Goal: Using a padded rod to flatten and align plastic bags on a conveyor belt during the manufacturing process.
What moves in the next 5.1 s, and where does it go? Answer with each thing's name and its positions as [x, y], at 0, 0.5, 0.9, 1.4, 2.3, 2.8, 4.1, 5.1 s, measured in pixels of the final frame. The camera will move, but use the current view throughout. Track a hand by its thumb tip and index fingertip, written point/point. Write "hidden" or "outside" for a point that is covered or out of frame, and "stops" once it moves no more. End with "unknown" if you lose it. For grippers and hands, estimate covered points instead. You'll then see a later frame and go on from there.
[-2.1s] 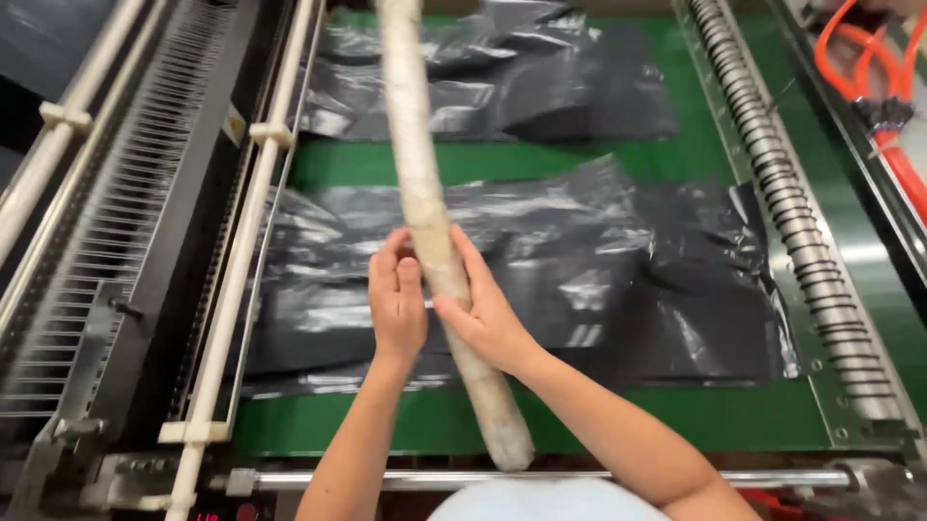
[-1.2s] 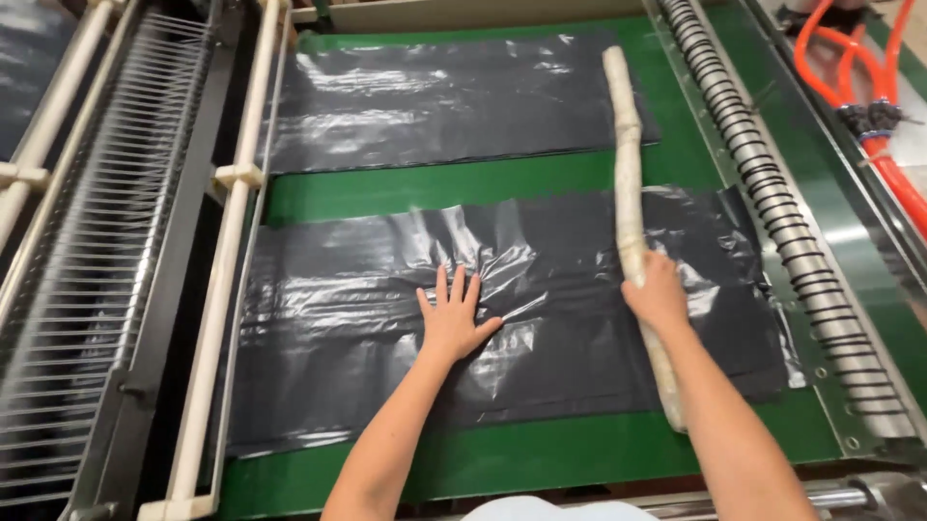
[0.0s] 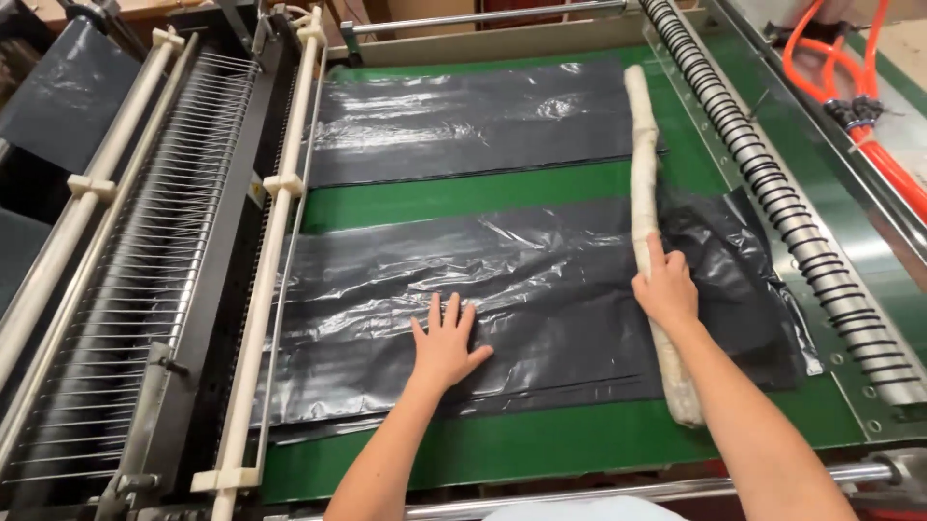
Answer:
white padded rod: [646, 243] [632, 248] [409, 248] [461, 268] [553, 256] [506, 264] [660, 255] [477, 255]
left hand: [489, 351]/[472, 309] [484, 349]/[472, 316] [357, 291]/[347, 277] [384, 296]/[375, 281] [401, 299]/[392, 324] [376, 299]/[367, 334] [501, 390]/[495, 357] [441, 309]/[425, 288]
right hand: [640, 279]/[650, 238] [627, 278]/[637, 230] [449, 339]/[439, 284] [484, 331]/[477, 279] [565, 326]/[573, 277] [528, 332]/[527, 284] [654, 296]/[664, 257] [506, 330]/[503, 273]

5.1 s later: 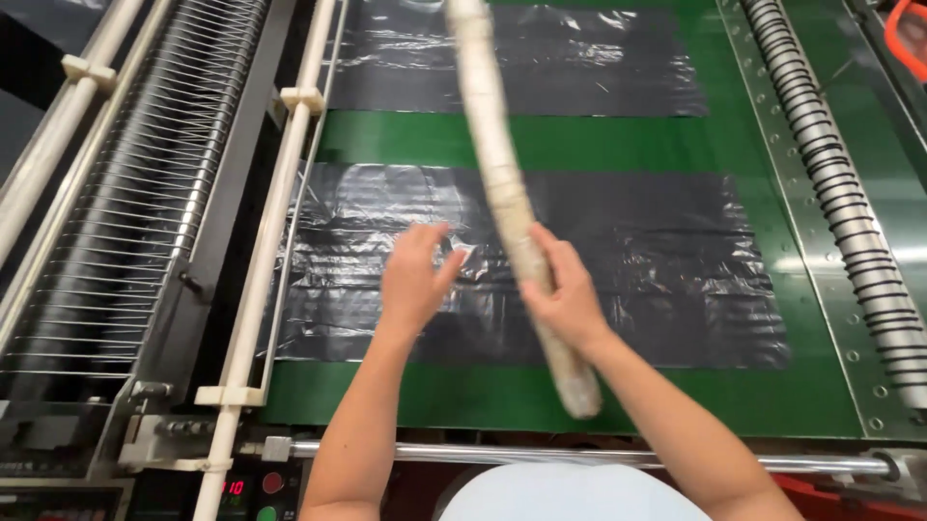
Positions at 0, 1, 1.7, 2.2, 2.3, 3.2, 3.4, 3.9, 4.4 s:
white padded rod: [510, 203] [616, 221] [646, 186] [384, 196] [395, 194] [674, 200] [582, 189] [385, 187] [674, 222]
stack of black plastic bags: [529, 268] [529, 268] [531, 268] [561, 262] stops
left hand: [464, 255]/[448, 230] [466, 278]/[452, 247] [489, 320]/[470, 310] [373, 228]/[371, 218] [379, 228]/[373, 214] [487, 305]/[479, 272] [445, 251]/[437, 225] [381, 227]/[365, 203] [481, 298]/[473, 254]
right hand: [529, 285]/[535, 225] [606, 275]/[617, 261] [636, 254]/[656, 204] [458, 320]/[441, 263] [467, 316]/[452, 261] [659, 264]/[678, 217] [581, 268]/[594, 212] [454, 319]/[443, 264] [661, 277]/[677, 234]

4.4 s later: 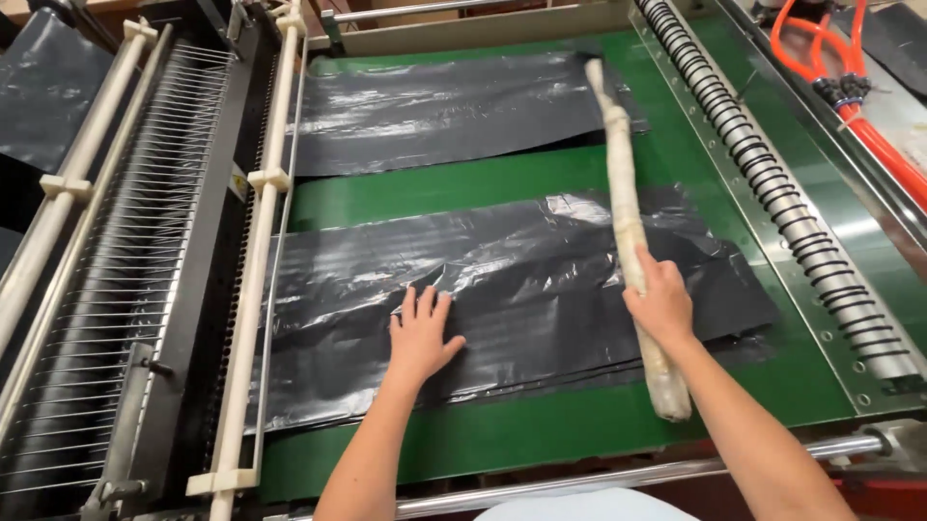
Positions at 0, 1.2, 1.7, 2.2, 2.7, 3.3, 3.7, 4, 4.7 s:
white padded rod: [630, 239] [357, 246] [670, 227] [779, 228] [715, 217] [544, 229] [670, 222] [651, 206] [466, 239]
left hand: [460, 342]/[446, 300] [364, 294]/[342, 264] [505, 352]/[493, 308] [616, 309]/[619, 303] [744, 309]/[730, 312] [482, 290]/[458, 268] [522, 313]/[491, 281] [486, 300]/[457, 268] [398, 295]/[384, 277]
right hand: [630, 292]/[635, 249] [445, 360]/[420, 315] [682, 300]/[679, 254] [778, 314]/[796, 253] [744, 319]/[748, 252] [575, 295]/[564, 259] [675, 286]/[675, 249] [655, 274]/[657, 228] [517, 323]/[495, 281]

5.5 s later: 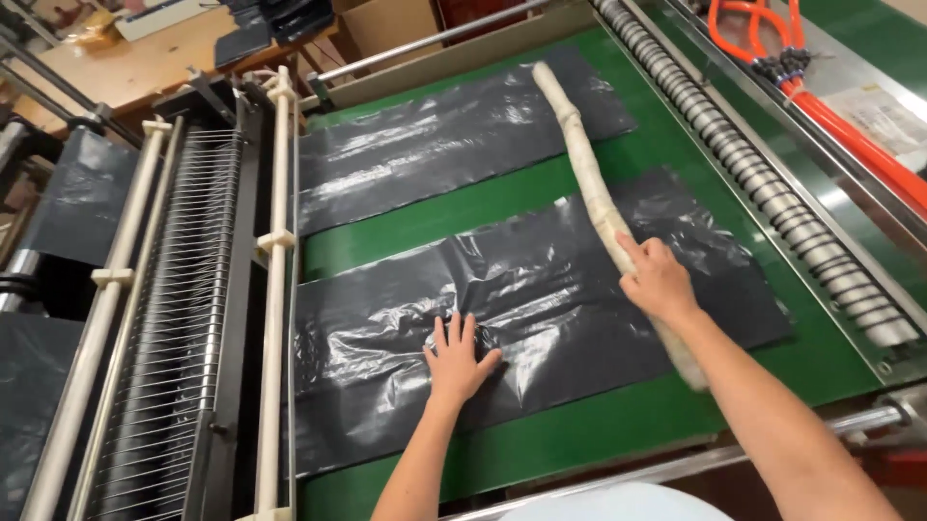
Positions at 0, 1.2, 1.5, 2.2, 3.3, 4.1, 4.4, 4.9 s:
white padded rod: [610, 227] [640, 235] [627, 236] [341, 319] [614, 227] [356, 306] [562, 246] [614, 218]
stack of black plastic bags: [529, 316] [529, 316] [515, 316] [495, 313] stops
left hand: [498, 351]/[468, 318] [521, 377]/[501, 337] [546, 407]/[538, 353] [325, 333]/[305, 326] [461, 329]/[434, 307] [346, 335]/[324, 313] [440, 335]/[419, 309] [476, 350]/[453, 317]
right hand: [633, 281]/[619, 240] [649, 289]/[642, 248] [651, 293]/[640, 256] [422, 398]/[401, 359] [629, 273]/[619, 232] [461, 389]/[426, 352] [582, 299]/[576, 269] [628, 269]/[617, 229]

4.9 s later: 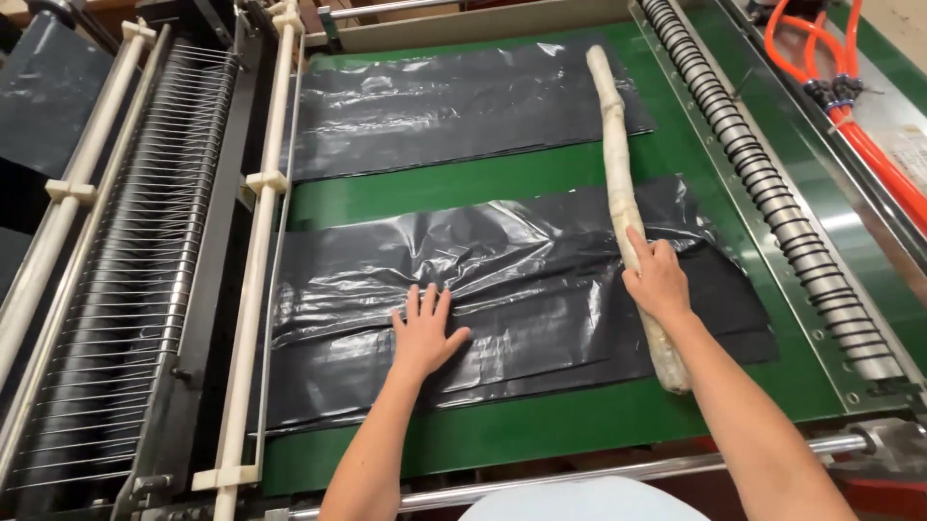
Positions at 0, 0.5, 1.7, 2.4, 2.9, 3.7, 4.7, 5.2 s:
white padded rod: [627, 220] [451, 219] [419, 245] [365, 215] [347, 260] [665, 242] [538, 247] [305, 291]
stack of black plastic bags: [514, 301] [527, 288] outside outside hidden hidden hidden hidden
left hand: [470, 333]/[450, 295] [517, 375]/[521, 367] [442, 325]/[427, 286] [392, 315]/[368, 281] [347, 296]/[333, 286] [510, 353]/[491, 316] [420, 306]/[400, 280] [293, 317]/[283, 289]
right hand: [632, 272]/[628, 232] [499, 315]/[480, 260] [479, 349]/[479, 291] [431, 325]/[440, 277] [385, 343]/[377, 297] [654, 281]/[662, 249] [554, 314]/[552, 267] [383, 390]/[360, 345]

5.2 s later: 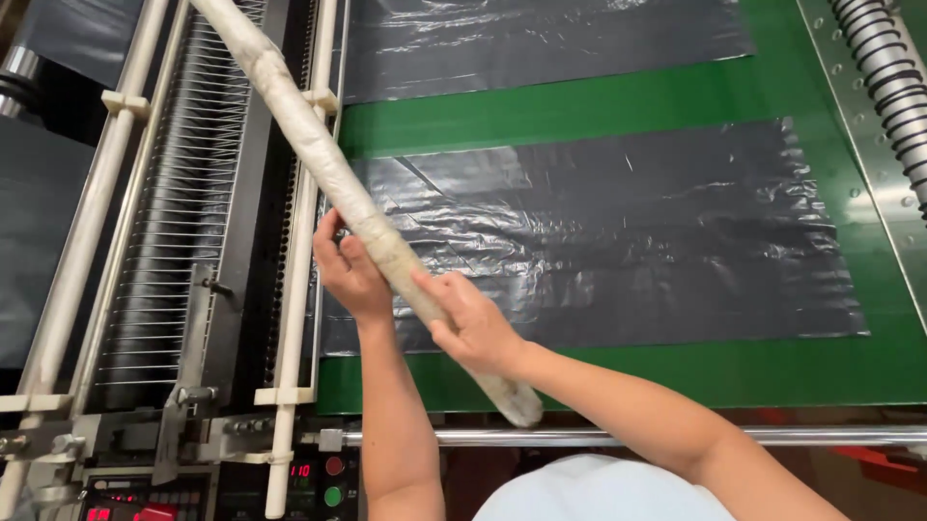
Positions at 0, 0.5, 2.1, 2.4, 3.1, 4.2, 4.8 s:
white padded rod: [359, 214] [574, 179] [539, 168] [698, 177] [700, 167] [736, 196] [617, 172]
left hand: [348, 240]/[337, 210] [478, 245]/[458, 220] [445, 240]/[428, 217] [500, 269]/[485, 232] [491, 247]/[469, 212] [534, 302]/[527, 259] [565, 335]/[560, 330]
right hand: [434, 323]/[414, 276] [590, 261]/[588, 217] [569, 263]/[565, 236] [695, 246]/[699, 204] [706, 211]/[724, 164] [727, 263]/[735, 218] [627, 231]/[628, 178]

